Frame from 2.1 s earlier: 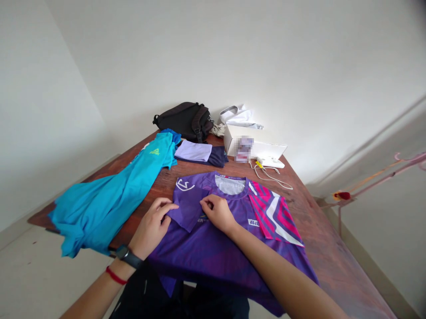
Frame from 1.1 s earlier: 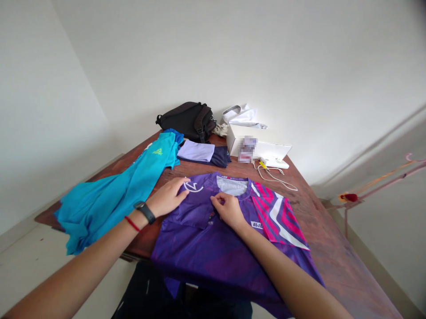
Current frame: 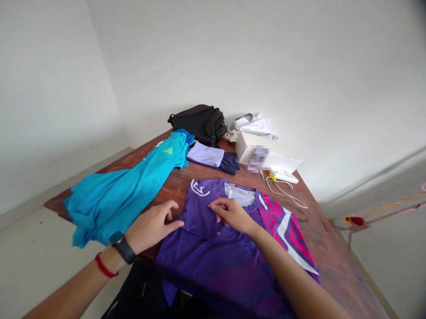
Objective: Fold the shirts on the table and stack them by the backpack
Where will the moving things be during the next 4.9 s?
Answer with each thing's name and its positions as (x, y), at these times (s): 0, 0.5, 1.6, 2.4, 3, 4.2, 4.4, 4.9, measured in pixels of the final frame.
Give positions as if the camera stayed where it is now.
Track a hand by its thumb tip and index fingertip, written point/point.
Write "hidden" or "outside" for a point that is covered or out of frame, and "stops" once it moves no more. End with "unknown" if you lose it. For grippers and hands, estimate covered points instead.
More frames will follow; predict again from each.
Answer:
left hand: (181, 220)/(178, 210) (175, 226)/(176, 224) (218, 214)/(222, 195) (219, 203)/(221, 196) (222, 208)/(223, 195) (224, 217)/(227, 198) unknown
right hand: (210, 205)/(207, 208) (192, 183)/(192, 181) (218, 206)/(215, 195) (262, 224)/(261, 210) unknown

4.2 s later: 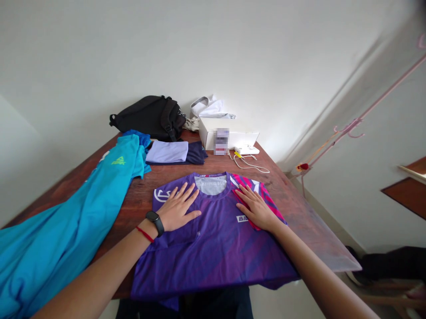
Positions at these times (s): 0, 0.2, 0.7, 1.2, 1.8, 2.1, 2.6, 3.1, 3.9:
right hand: (237, 205)/(235, 191) (237, 205)/(235, 191) (239, 202)/(240, 198) (240, 200)/(243, 203) (237, 201)/(240, 204) (236, 202)/(238, 205) (242, 207)/(241, 194) (252, 204)/(251, 192) (243, 205)/(241, 193)

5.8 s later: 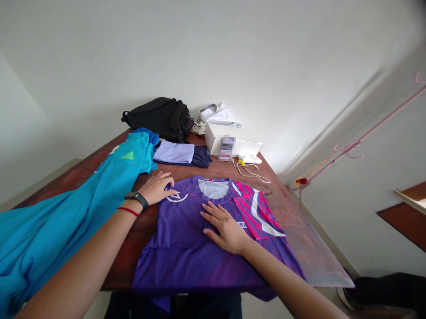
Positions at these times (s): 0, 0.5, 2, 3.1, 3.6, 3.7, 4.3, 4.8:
left hand: (177, 192)/(173, 188) (170, 189)/(166, 189) (153, 236)/(161, 229) (174, 250)/(191, 217) (147, 241)/(169, 224) (148, 240)/(168, 220) (143, 234)/(164, 204) (148, 235)/(177, 215)

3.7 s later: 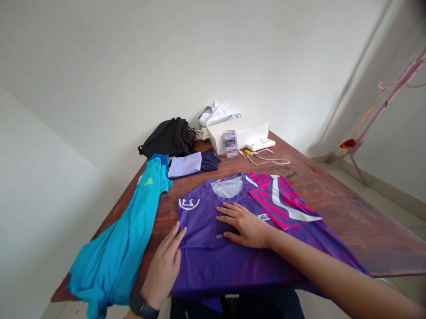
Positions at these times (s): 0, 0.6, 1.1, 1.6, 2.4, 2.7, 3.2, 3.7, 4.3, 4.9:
left hand: (177, 249)/(188, 228) (173, 244)/(181, 215) (176, 244)/(196, 222) (198, 240)/(208, 224) (186, 209)/(187, 200) (183, 202)/(182, 196) (180, 201)/(182, 198) (193, 236)/(194, 208) (191, 240)/(194, 209) unknown
right hand: (226, 236)/(216, 220) (226, 237)/(216, 220) (226, 236)/(216, 220) (227, 238)/(215, 219) (227, 238)/(217, 229) stops

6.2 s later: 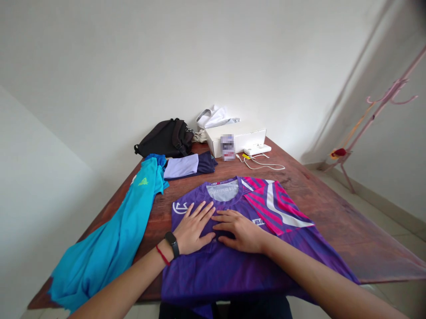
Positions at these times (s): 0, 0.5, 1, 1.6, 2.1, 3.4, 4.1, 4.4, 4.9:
purple jersey with pink-striped sleeve: (236, 246) (237, 246) (235, 245) (237, 242) (238, 242) (229, 239) (227, 245) stops
right hand: (221, 241)/(211, 231) (221, 241)/(212, 231) (222, 240)/(212, 230) (267, 179)/(264, 177) (268, 180)/(272, 182) (282, 211)/(287, 216) (332, 272)/(345, 274) (330, 271)/(345, 271) (326, 260)/(334, 262)

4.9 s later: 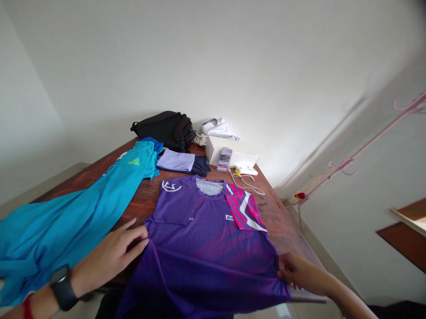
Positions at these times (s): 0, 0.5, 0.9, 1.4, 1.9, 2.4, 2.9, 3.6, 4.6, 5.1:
purple jersey with pink-striped sleeve: (205, 248) (204, 245) (204, 246) (204, 247) (203, 248) (214, 242) (215, 240) (215, 242) (217, 241) (218, 244)
left hand: (148, 242)/(147, 244) (161, 221)/(151, 230) (159, 222)/(152, 229) (115, 282)/(140, 273) (133, 273)/(137, 278) (185, 199)/(177, 204) (179, 236)/(191, 219) (183, 228)/(194, 216) (195, 210)/(197, 208) (183, 198)/(185, 196)
right hand: (280, 276)/(285, 278) (190, 281)/(196, 263) (156, 262)/(168, 247) (165, 248)/(170, 247) (167, 246)/(170, 244) (183, 248)/(191, 235) (196, 245)/(193, 238) (196, 240)/(192, 235) (195, 261)/(201, 264) (215, 253)/(224, 261)

